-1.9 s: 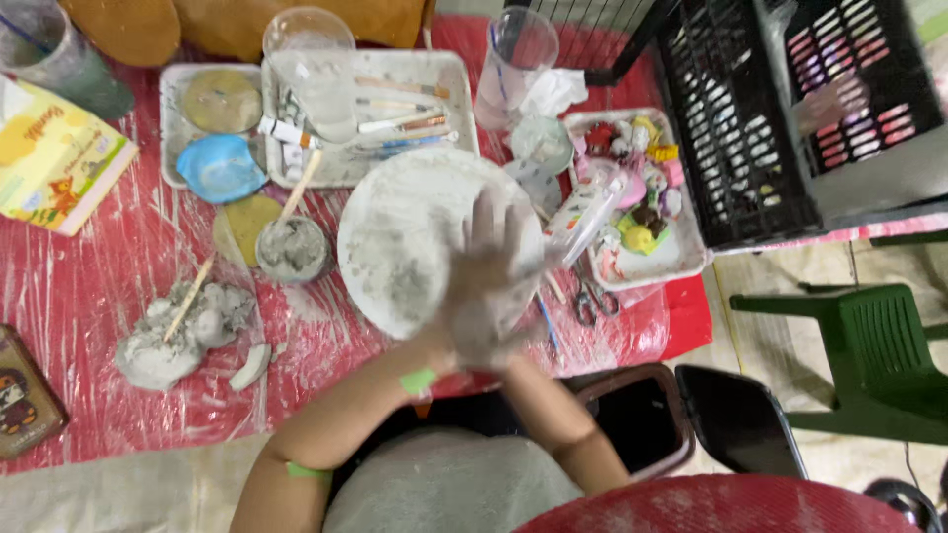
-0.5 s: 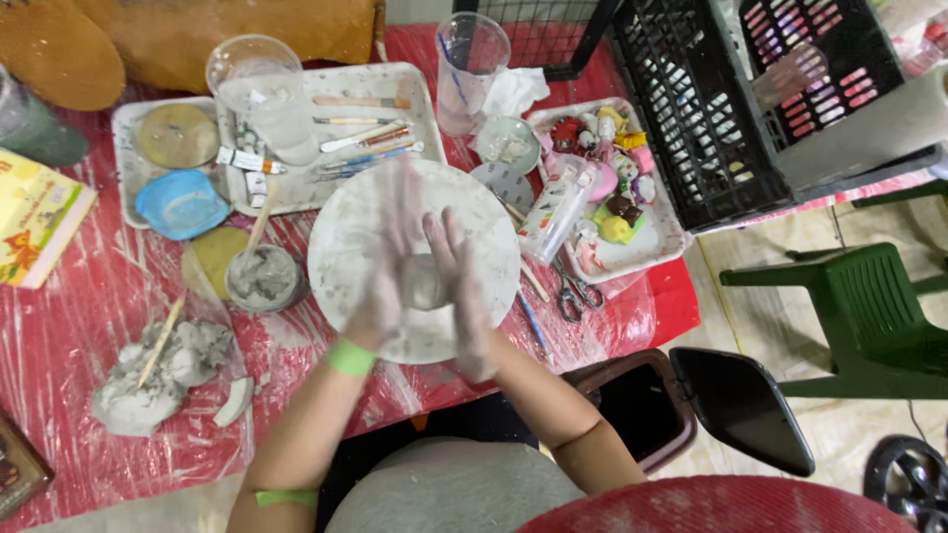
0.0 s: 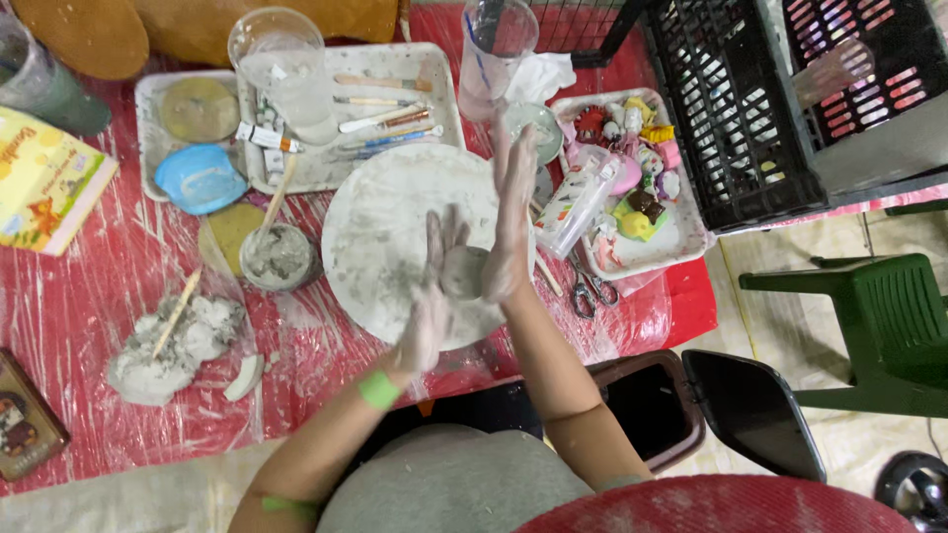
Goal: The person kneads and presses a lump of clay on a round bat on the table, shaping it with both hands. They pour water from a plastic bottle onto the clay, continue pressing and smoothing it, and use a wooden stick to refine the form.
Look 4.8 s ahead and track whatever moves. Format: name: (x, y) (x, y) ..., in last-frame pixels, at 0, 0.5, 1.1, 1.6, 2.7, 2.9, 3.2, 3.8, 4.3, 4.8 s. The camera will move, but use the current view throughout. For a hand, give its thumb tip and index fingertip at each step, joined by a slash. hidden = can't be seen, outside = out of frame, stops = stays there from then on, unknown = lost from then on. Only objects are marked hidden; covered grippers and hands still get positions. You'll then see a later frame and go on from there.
grey ball of clay: (465, 272) (442, 271) (475, 250) (466, 251) (419, 269) (406, 274) (449, 286) (464, 293) (394, 243) (397, 244)
clear plastic bottle with colorful label: (578, 201) (578, 201) (578, 201) (578, 201) (578, 201) (578, 201) (578, 201) (578, 201) (591, 184) (402, 227)
left hand: (392, 270)/(424, 195) (354, 243)/(417, 160) (461, 250)/(445, 189) (453, 273)/(444, 235) (462, 258)/(467, 229) (393, 221)/(434, 192) (431, 285)/(422, 196) (460, 259)/(480, 258) (425, 235)/(421, 193) (334, 246)/(309, 190)
right hand: (472, 248)/(503, 164) (439, 293)/(461, 204) (471, 211)/(474, 140) (540, 201)/(543, 133) (475, 249)/(478, 202) (525, 269)/(512, 180) (500, 227)/(447, 199) (552, 225)/(559, 166) (562, 212)/(628, 173) (424, 251)/(404, 173)

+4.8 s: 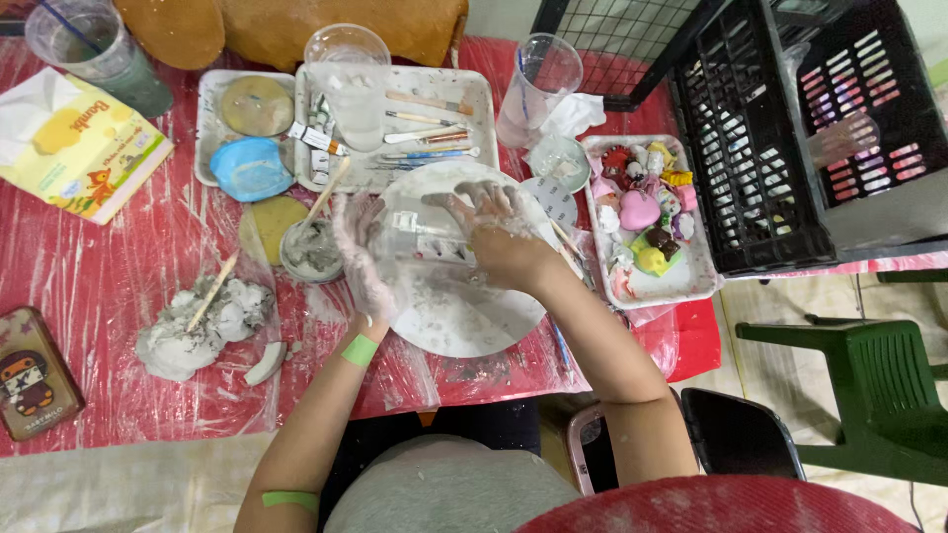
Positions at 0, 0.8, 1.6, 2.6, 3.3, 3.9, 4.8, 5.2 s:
grey ball of clay: (444, 253) (452, 254) (452, 254) (452, 254) (452, 254) (452, 254) (452, 254) (509, 268)
clear plastic bottle with colorful label: (437, 240) (447, 254) (440, 219) (437, 216) (455, 238) (461, 237) (474, 251) (496, 227)
left hand: (374, 250)/(355, 195) (424, 263)/(426, 229) (389, 201)/(410, 176) (416, 180)/(398, 141) (473, 260)/(442, 190) (476, 246)/(452, 188) (459, 297)/(456, 213) (477, 283)/(458, 187)
right hand: (452, 265)/(443, 190) (458, 231)/(452, 188) (448, 181)/(440, 156) (448, 182)/(440, 160) (457, 221)/(459, 174) (468, 227)/(470, 181) (516, 219)/(524, 176) (488, 276)/(497, 229)

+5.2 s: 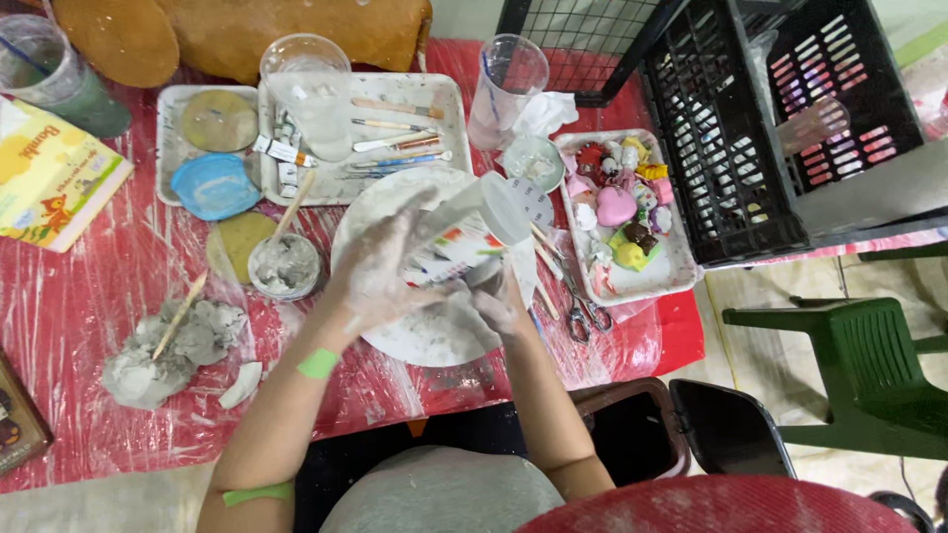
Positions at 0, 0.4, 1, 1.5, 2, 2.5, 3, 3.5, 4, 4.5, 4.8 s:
grey ball of clay: (481, 272) (488, 286) (500, 283) (475, 287) (453, 260) (472, 242) (431, 266) (421, 263) (423, 265) stops
clear plastic bottle with colorful label: (465, 231) (464, 248) (455, 252) (374, 197) (329, 232) (336, 237) (324, 231) (337, 222) (431, 259) (443, 244) (430, 228)
left hand: (451, 289)/(425, 192) (450, 304)/(440, 231) (458, 305)/(436, 241) (403, 258)/(360, 201) (357, 288)/(316, 231) (360, 293)/(315, 241) (350, 283)/(297, 224) (356, 273)/(301, 207) (436, 286)/(448, 231) (446, 247)/(448, 211) (432, 205)/(434, 171)
right hand: (465, 279)/(473, 232) (468, 291)/(483, 242) (476, 284)/(489, 233) (470, 292)/(478, 251) (463, 271)/(450, 215) (487, 242)/(490, 198) (485, 200)/(484, 162) (399, 230)/(409, 182) (454, 248)/(466, 214) (455, 256)/(463, 204) (439, 215)/(450, 169)

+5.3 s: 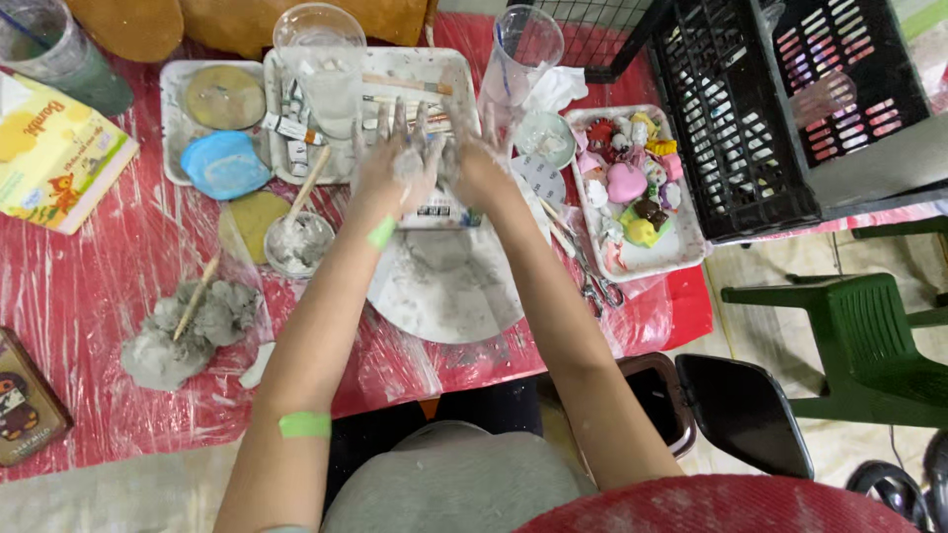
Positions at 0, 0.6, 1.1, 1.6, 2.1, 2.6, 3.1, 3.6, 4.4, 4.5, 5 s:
clear plastic bottle with colorful label: (432, 197) (497, 191) (465, 252) (453, 275) (456, 287) (459, 286) (448, 278) (468, 307) (435, 265) (437, 280) (449, 188)
left hand: (446, 162)/(428, 113) (375, 233)/(358, 185) (380, 276)/(365, 238) (379, 247)/(365, 208) (372, 252)/(365, 221) (379, 260)/(350, 213) (364, 247)/(342, 211) (381, 249)/(342, 213) (370, 247)/(336, 208) stops
right hand: (446, 178)/(441, 120) (563, 176)/(539, 170) (510, 234)/(508, 218) (428, 232)/(420, 187) (461, 235)/(463, 187) (463, 243)/(462, 198) (435, 238)/(435, 185) (476, 316)/(479, 264) (423, 233)/(417, 180) (427, 248)/(425, 195) (442, 223)/(449, 155)

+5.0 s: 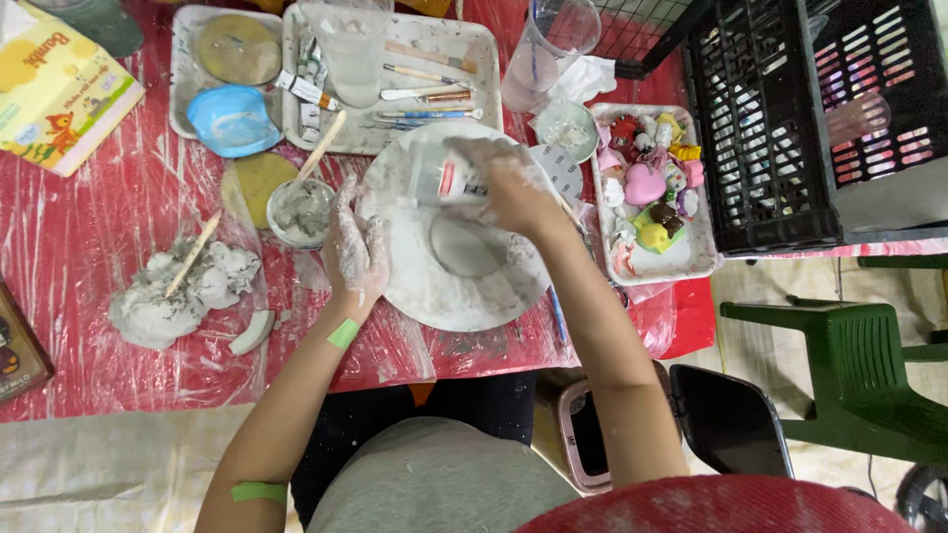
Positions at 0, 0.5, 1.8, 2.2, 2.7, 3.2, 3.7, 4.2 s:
clear plastic bottle with colorful label: (462, 173) (599, 196) (475, 214) (449, 241) (458, 246) (458, 240) (464, 253) (465, 273)
left hand: (374, 223)/(350, 180) (489, 273)/(487, 214) (430, 274)/(388, 214) (391, 210)/(366, 164) (430, 271)/(393, 215) (445, 296)/(390, 225) (453, 312)/(410, 239) (428, 312)/(382, 231)
right hand: (451, 209)/(465, 139) (582, 214)/(626, 201) (468, 189)/(488, 183) (465, 207)/(481, 168) (478, 204)/(496, 160) (484, 190)/(500, 147) (489, 217)/(501, 166) (484, 266)/(497, 212)

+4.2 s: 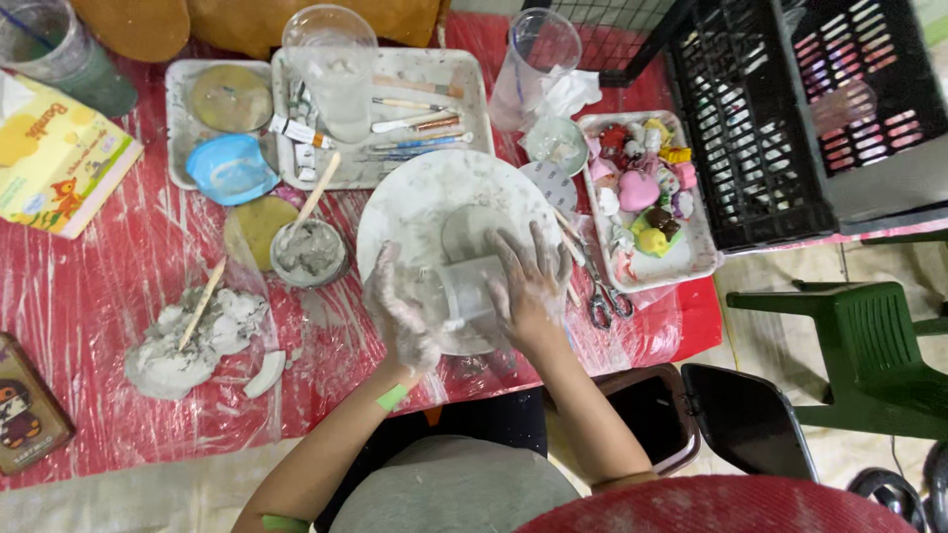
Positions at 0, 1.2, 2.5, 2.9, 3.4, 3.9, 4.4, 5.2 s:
clear plastic bottle with colorful label: (467, 293) (631, 242) (561, 196) (564, 206) (590, 221) stops
left hand: (434, 336)/(382, 260) (509, 214)/(520, 165) (444, 228)/(439, 200) (423, 242)/(414, 204) (504, 232)/(498, 180) (489, 202)/(487, 161) (496, 191)/(491, 159) (511, 224)/(519, 181)
right hand: (485, 284)/(493, 230) (655, 263)/(632, 231) (538, 227)/(554, 187) (552, 231)/(553, 183) (606, 231)/(581, 201) stops

